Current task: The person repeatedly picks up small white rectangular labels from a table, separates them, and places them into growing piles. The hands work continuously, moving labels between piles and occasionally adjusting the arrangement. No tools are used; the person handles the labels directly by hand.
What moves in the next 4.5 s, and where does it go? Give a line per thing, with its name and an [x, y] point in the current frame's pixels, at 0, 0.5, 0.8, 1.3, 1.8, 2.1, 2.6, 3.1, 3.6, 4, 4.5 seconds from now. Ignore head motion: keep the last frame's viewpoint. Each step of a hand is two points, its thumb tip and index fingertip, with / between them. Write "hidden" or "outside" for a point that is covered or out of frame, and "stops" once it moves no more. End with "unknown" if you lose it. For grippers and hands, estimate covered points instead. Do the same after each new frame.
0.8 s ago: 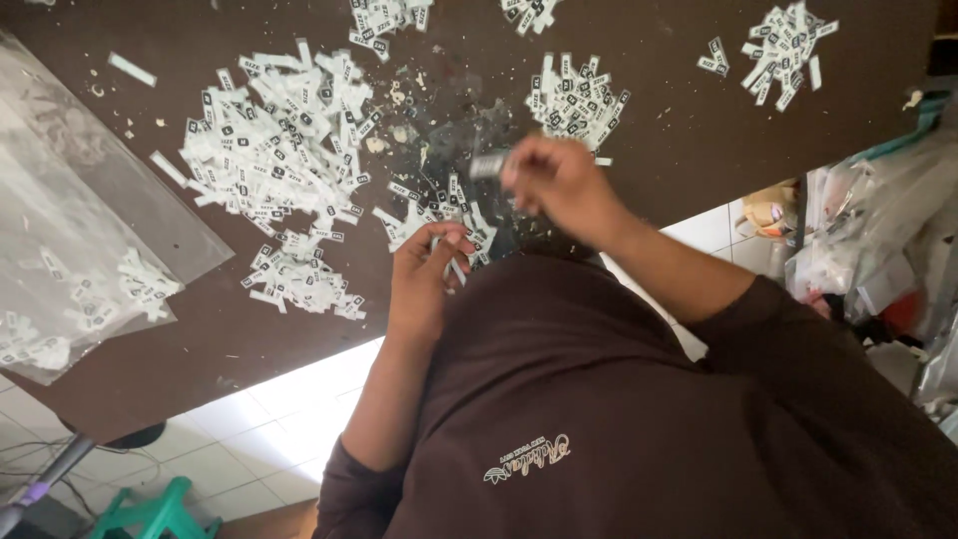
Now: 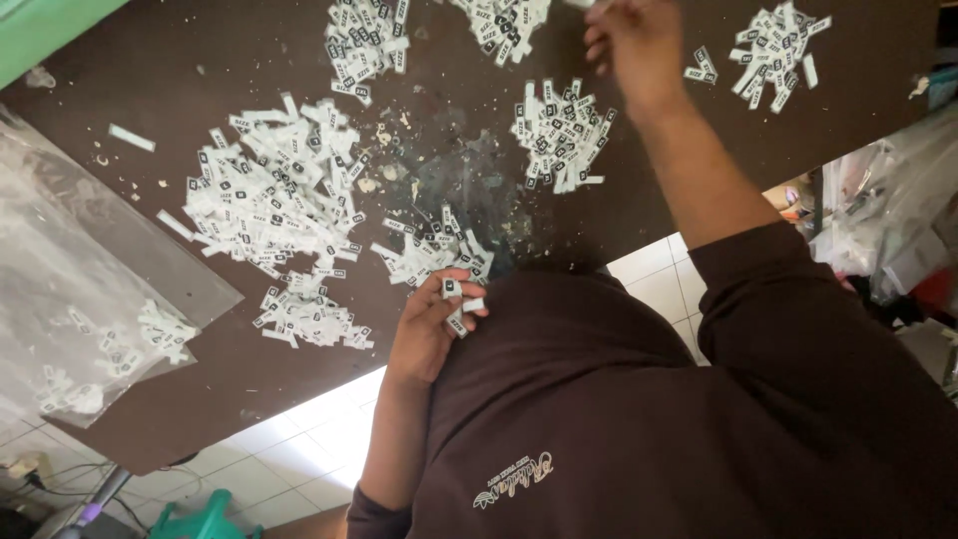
bunch of white labels: [458, 305] [451, 299] [444, 288] [466, 292] [442, 284] [444, 287] [411, 287] [498, 266] [512, 222] [515, 241] [492, 252]
small white label: [473, 304] [462, 283] [456, 274] [476, 295] hidden hidden hidden hidden hidden hidden hidden
left hand: [457, 298]/[466, 277] [452, 291]/[459, 268] [455, 282]/[460, 259] [469, 278]/[483, 268] [460, 269]/[463, 265] [461, 273]/[463, 266] [413, 286]/[403, 251] [492, 239]/[506, 223] [502, 206]/[501, 165] [506, 219]/[508, 186] [474, 221]/[477, 193]

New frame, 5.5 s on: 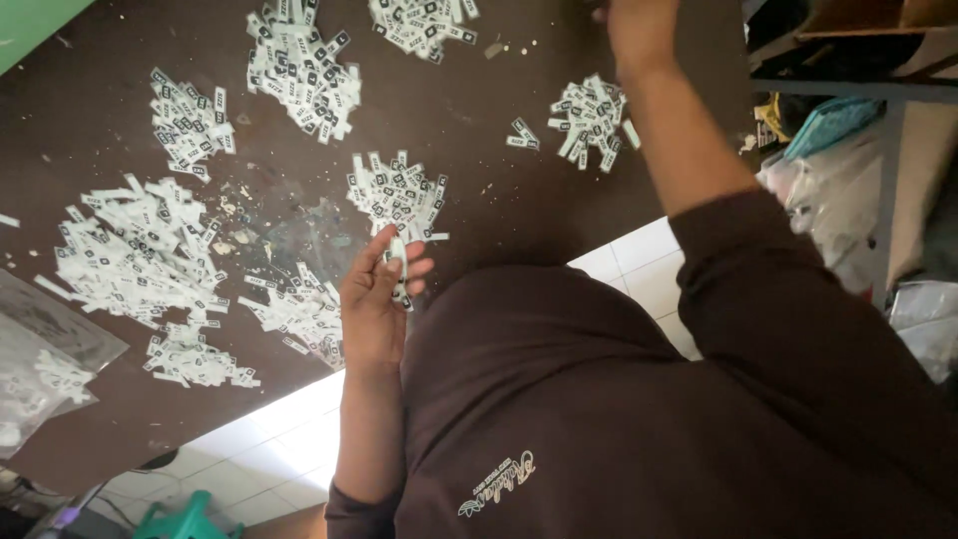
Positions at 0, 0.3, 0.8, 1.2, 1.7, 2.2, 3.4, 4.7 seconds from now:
bunch of white labels: [398, 269] [394, 270] [379, 299] [327, 305] [303, 320] [294, 316] [341, 275] [368, 260]
small white label: hidden hidden [390, 274] [353, 288] hidden hidden hidden hidden
left hand: [394, 259]/[392, 229] [399, 251]/[395, 239] [382, 276]/[384, 265] [338, 292]/[332, 283] [293, 298]/[288, 265] [282, 293]/[294, 273] [343, 250]/[348, 247] [355, 257]/[351, 216]
right hand: outside [460, 169]/[453, 146] [408, 284]/[395, 292] [360, 293]/[347, 273] [303, 187]/[307, 176] [294, 269]/[297, 266] [349, 243]/[348, 233] [404, 189]/[406, 183]

